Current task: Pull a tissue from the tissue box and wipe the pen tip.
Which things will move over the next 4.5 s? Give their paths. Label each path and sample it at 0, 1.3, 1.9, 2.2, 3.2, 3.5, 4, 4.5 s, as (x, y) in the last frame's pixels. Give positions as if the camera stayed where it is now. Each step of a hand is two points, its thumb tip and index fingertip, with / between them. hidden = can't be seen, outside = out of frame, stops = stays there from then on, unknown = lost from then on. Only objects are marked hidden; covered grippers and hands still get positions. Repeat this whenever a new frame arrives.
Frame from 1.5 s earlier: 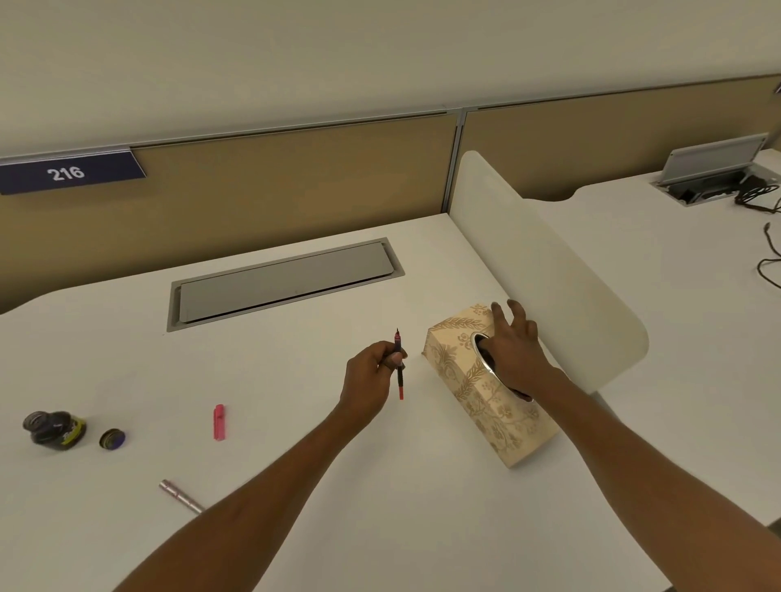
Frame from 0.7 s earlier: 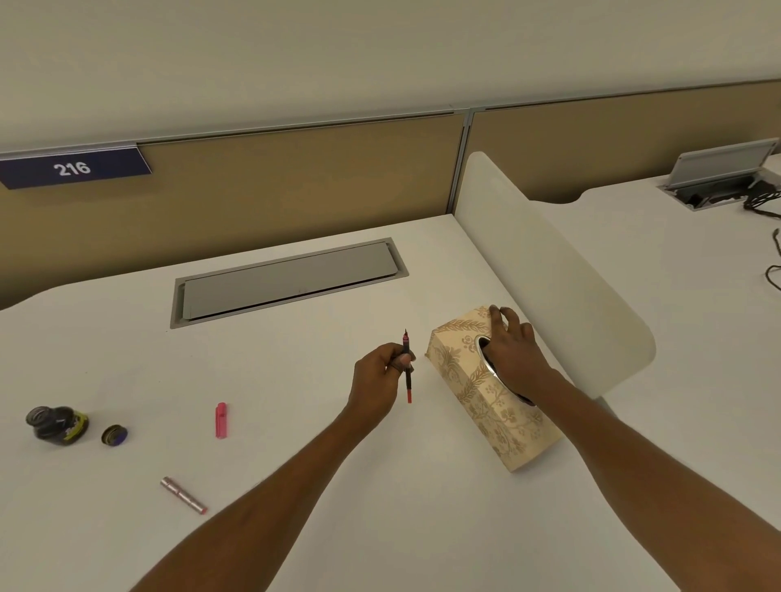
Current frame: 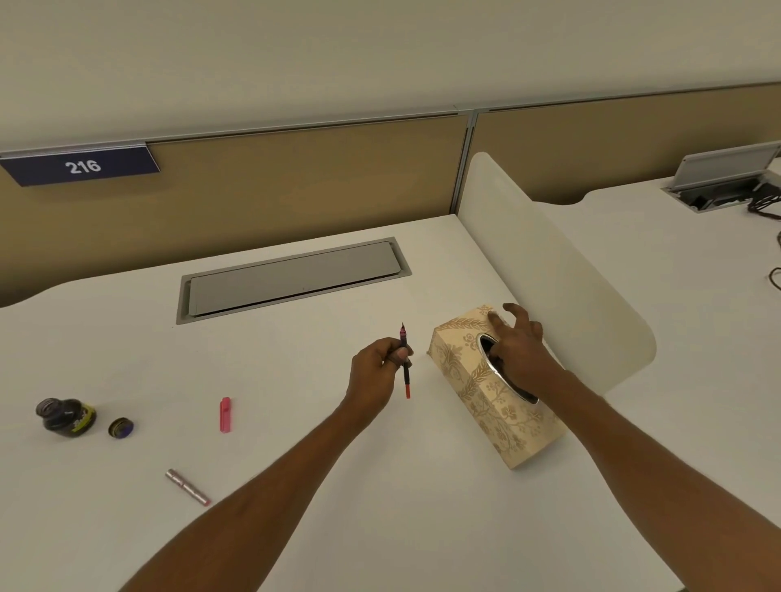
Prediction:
fountain pen with pink nib and dark grip: (405, 354) (394, 344) (368, 341) (329, 338) (155, 390) (152, 388) (145, 363) (137, 338)
white tissue: hidden (488, 306) (510, 290) (401, 294) (152, 342) (154, 334) (158, 304) (200, 326)
left hand: (399, 352)/(410, 354) (386, 340)/(398, 340) (360, 336)/(373, 337) (323, 331)/(336, 334) (142, 361)/(170, 349) (132, 357)/(158, 362) (117, 342)/(135, 356) (117, 349)/(126, 372)
right hand: (506, 362)/(503, 368) (496, 298)/(500, 294) (537, 263)/(534, 268) (418, 260)/(420, 275) (158, 346)/(143, 330) (167, 342)/(146, 335) (183, 333)/(156, 322) (228, 306)/(213, 311)

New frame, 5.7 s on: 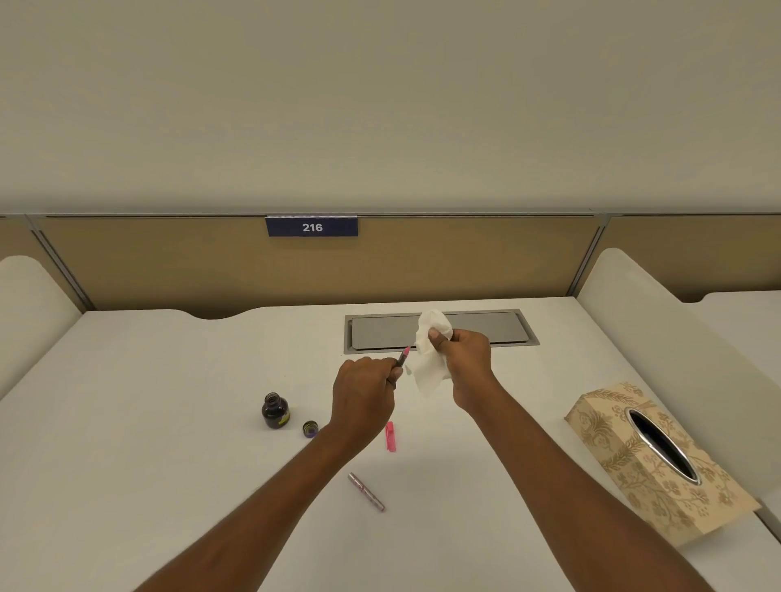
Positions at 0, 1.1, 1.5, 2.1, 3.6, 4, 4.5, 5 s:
fountain pen with pink nib and dark grip: (402, 360) (399, 374) hidden hidden (393, 368) (391, 369) (397, 379) (394, 373)
white tissue: (430, 347) (420, 338) (404, 342) (409, 339) (422, 338) (405, 347) stops
left hand: (392, 362)/(391, 384) (395, 366)/(400, 384) (388, 375)/(398, 388) (389, 368)/(396, 385) (379, 373)/(382, 388) (380, 372)/(381, 387) (388, 378)/(385, 393) (379, 378)/(381, 392)
right hand: (430, 334)/(427, 338) (420, 336)/(421, 340) (401, 357)/(398, 349) (407, 351)/(407, 350) (419, 349)/(421, 344) (405, 370)/(397, 355) (410, 365)/(405, 361) (411, 363)/(409, 359)

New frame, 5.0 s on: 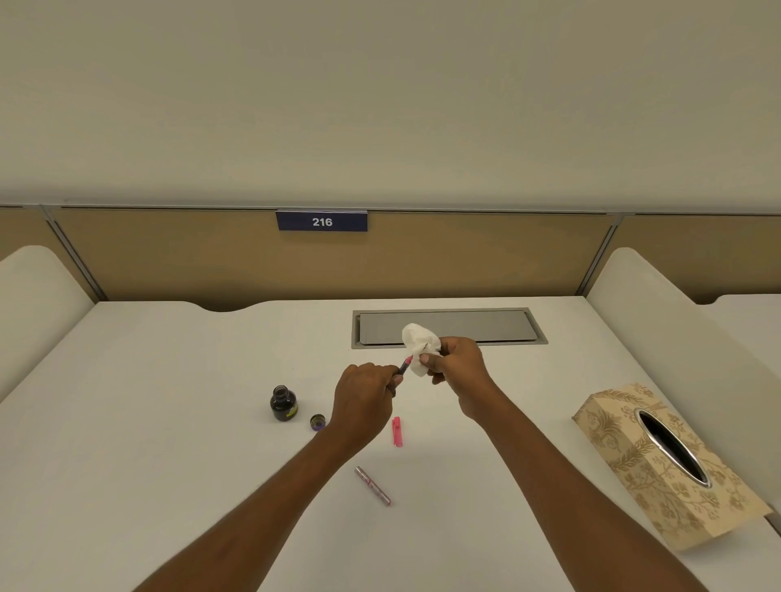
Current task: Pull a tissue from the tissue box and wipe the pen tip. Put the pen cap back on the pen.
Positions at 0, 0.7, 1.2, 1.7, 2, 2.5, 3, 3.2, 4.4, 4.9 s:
fountain pen with pink nib and dark grip: (403, 369) (402, 380) (403, 377) (404, 379) (404, 380) (405, 383) (379, 405) (363, 414) (347, 402) (357, 382)
silvery pink pen barrel: (373, 486) (373, 486) (373, 486) (373, 486) (373, 486) (373, 486) (373, 486) (373, 486) (374, 444) (375, 411)
white tissue: (420, 344) (433, 341) (434, 380) (438, 383) (429, 382) (442, 400) (407, 418) (396, 443) hidden hidden
left hand: (388, 373)/(390, 387) (389, 381)/(389, 399) (398, 380)/(398, 381) (406, 386)/(398, 383) (406, 385)/(401, 383) (405, 389)/(402, 387) (385, 404)/(378, 403) (367, 415)/(364, 414) (347, 398)/(347, 397) (362, 384)/(362, 384)
right hand: (420, 358)/(419, 355) (435, 355)/(433, 350) (432, 378)/(428, 380) (425, 378)/(429, 377) (432, 388)/(426, 367) (438, 362)/(434, 394) (405, 396)/(402, 410) (390, 430)/(385, 432) (376, 447)/(381, 452) (377, 414)/(380, 415)

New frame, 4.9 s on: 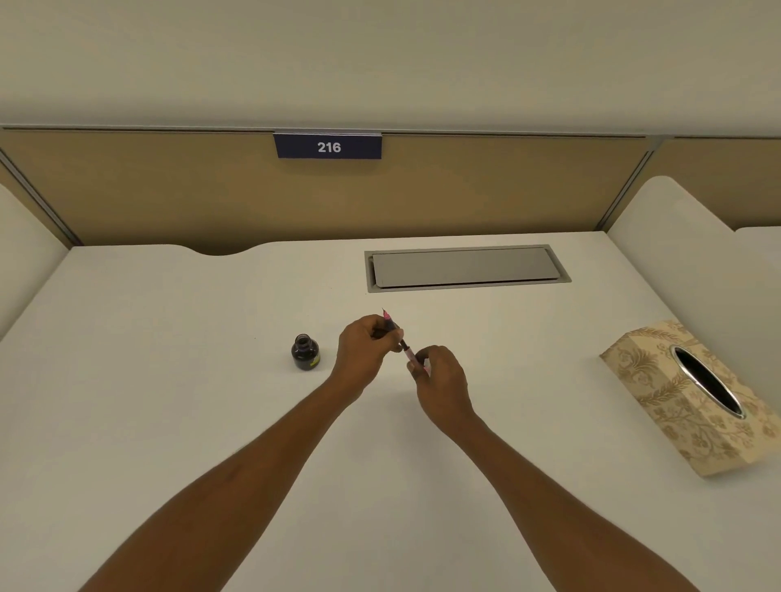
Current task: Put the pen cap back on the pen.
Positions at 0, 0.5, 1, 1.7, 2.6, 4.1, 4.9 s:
fountain pen with pink nib and dark grip: (394, 330) (396, 313) (400, 314) (408, 315) (412, 312) stops
silvery pink pen barrel: (414, 359) (414, 338) (419, 336) (424, 338) stops
left hand: (400, 332)/(400, 331) (399, 318)/(405, 318) (403, 319)/(411, 317) (410, 321)/(417, 322) (413, 318)/(421, 316) stops
right hand: (414, 361)/(417, 362) (409, 339)/(415, 332) (423, 337)/(414, 336) (422, 331)/(423, 337) (416, 336)/(426, 331) (418, 332)/(425, 340) (414, 337)/(427, 338)

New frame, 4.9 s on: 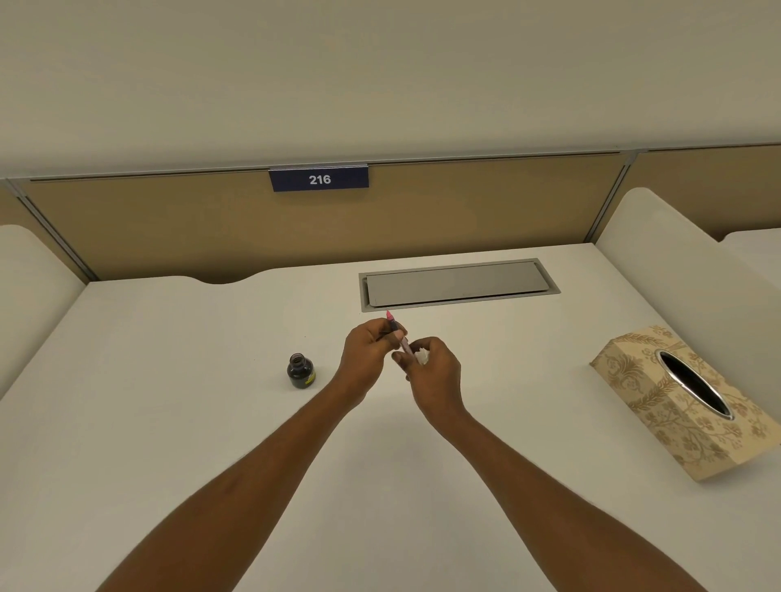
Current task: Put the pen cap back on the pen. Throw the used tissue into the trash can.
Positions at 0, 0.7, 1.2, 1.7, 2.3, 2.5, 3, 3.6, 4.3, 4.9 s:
fountain pen with pink nib and dark grip: (394, 326) (389, 327) (392, 328) (393, 328) (393, 339) (392, 351) (391, 371) (397, 381) stops
silvery pink pen barrel: (406, 348) (401, 349) (403, 347) (403, 349) (397, 366) (397, 374) (396, 390) (400, 396) (395, 411) (395, 411)
white tissue: (422, 356) hidden hidden hidden hidden (411, 381) hidden hidden hidden (494, 426)
left hand: (397, 332)/(405, 332) (393, 329)/(401, 337) (395, 332)/(403, 340) (395, 332)/(402, 342) (395, 342)/(400, 354) (394, 355)/(394, 354) (385, 396)/(383, 379) (384, 407)/(388, 389) (383, 413)/(393, 394) (469, 450)/(490, 423)
right hand: (395, 350)/(409, 351) (404, 344)/(399, 362) (398, 344)/(403, 365) (402, 345)/(400, 370) (392, 362)/(399, 371) (394, 372)/(401, 383) (397, 394)/(401, 403) (401, 400)/(407, 405) (402, 401)/(419, 381) (489, 436)/(492, 424)

